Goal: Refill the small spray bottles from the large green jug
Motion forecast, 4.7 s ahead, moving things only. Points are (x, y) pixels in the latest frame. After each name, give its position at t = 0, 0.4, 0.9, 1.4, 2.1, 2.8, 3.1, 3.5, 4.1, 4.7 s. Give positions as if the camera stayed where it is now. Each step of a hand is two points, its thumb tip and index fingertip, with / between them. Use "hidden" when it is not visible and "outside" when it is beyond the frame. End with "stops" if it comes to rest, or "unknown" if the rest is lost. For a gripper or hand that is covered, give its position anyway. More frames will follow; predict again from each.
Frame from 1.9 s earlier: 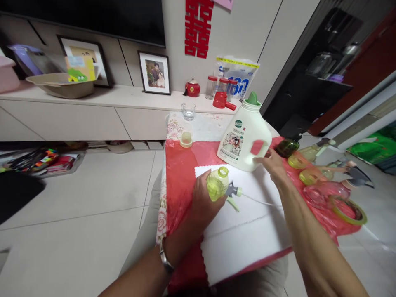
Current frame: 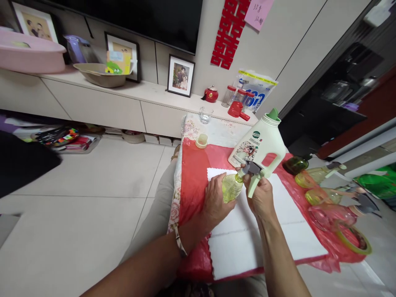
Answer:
yellow ribbed spray bottle: (231, 187) (231, 188) (232, 189) (242, 188) (241, 192) (242, 191) (240, 185) (246, 190) (250, 194) (255, 197)
grey and pale green spray head: (252, 171) (248, 176) (244, 176) (250, 177) (246, 173) (249, 172) (249, 173) (250, 173) (251, 173) (254, 172)
left hand: (233, 198)/(227, 174) (231, 198)/(227, 174) (224, 193)/(227, 172) (246, 186)/(240, 176) (237, 178)/(234, 175) (234, 178)/(237, 176) (241, 184)/(237, 175) (243, 179)/(238, 174) (241, 178)/(235, 175) (239, 177)/(233, 179)
right hand: (243, 176)/(240, 170) (239, 182)/(241, 171) (237, 178)/(240, 171) (239, 184)/(243, 177) (242, 181)/(238, 175) (240, 184)/(240, 173) (237, 186)/(240, 175) (244, 183)/(238, 174) (242, 182)/(237, 173) (239, 181)/(234, 174)

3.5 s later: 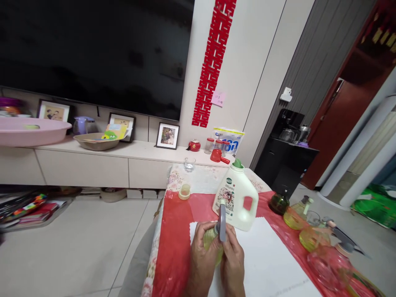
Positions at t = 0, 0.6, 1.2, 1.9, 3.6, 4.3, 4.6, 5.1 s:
yellow ribbed spray bottle: (213, 244) (215, 248) (217, 250) (216, 248) (285, 226) stops
grey and pale green spray head: (222, 223) (223, 222) (224, 221) (228, 220) (301, 207) stops
left hand: (220, 230)/(216, 225) (217, 229)/(214, 226) (214, 229)/(212, 232) (203, 230)/(208, 227) (221, 244)/(218, 239) (219, 244)/(219, 240) (236, 245)/(223, 205) (234, 239)/(239, 210)
right hand: (223, 235)/(218, 224) (221, 234)/(217, 224) (218, 234)/(215, 225) (203, 263)/(218, 222) (285, 230)/(285, 230) (236, 249)/(230, 232) (271, 247)/(290, 220) (264, 245)/(286, 225)

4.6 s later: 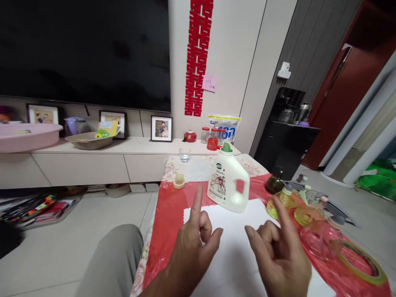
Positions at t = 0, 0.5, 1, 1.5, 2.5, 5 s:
large pale green jug: (228, 180) (228, 180) (228, 180) (228, 180) (227, 199) (229, 206)
left hand: (218, 226)/(205, 190) (216, 221)/(221, 192) (217, 221)/(222, 193) (217, 182)/(196, 153) (230, 193)/(220, 173) unknown
right hand: (251, 225)/(272, 198) (246, 224)/(264, 203) (242, 222)/(257, 200) (254, 216)/(260, 200) (268, 219)/(268, 214) unknown

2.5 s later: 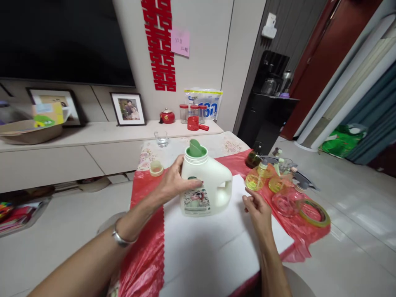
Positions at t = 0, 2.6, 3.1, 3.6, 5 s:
large pale green jug: (204, 183) (188, 184) stops
yellow ribbed spray bottle: (254, 180) hidden hidden hidden (224, 145)
grey and pale green spray head: (266, 161) hidden hidden (128, 172) (150, 174)

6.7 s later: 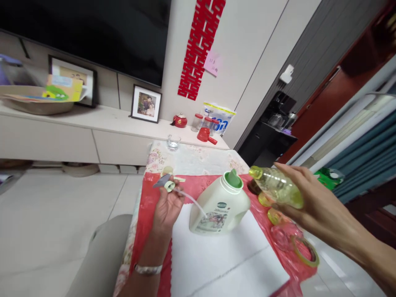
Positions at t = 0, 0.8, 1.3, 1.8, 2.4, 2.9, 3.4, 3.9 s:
yellow ribbed spray bottle: (278, 186) (239, 252) (224, 250) (221, 270) (222, 262) (220, 258) (208, 259) (194, 268)
grey and pale green spray head: (166, 181) (169, 193) (186, 212) (188, 217) (182, 218) (179, 219) (169, 217) (159, 226)
left hand: (165, 183)/(170, 175) (172, 201)/(178, 188) (193, 224)/(201, 210) (196, 230)/(203, 223) (194, 231)/(198, 223) (188, 227)/(192, 222) (180, 228)/(184, 219) (168, 246)/(175, 226)
right hand: (276, 200)/(276, 167) (238, 275)/(244, 229) (222, 270)/(232, 229) (236, 255)/(217, 238) (245, 263)/(238, 232) (248, 254)/(230, 232) (231, 268)/(224, 238) outside/(216, 241)

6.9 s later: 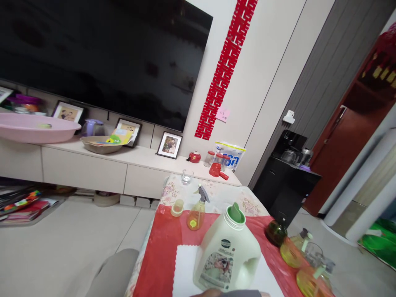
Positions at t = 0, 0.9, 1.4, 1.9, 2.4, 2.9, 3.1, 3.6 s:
pink spray bottle: hidden hidden (271, 223) (262, 218) (263, 207) (263, 192) (262, 190) (270, 214)
grey and pink spray head: hidden (177, 226) (185, 254) (186, 251) (187, 252) (186, 251) (186, 251) (185, 246)

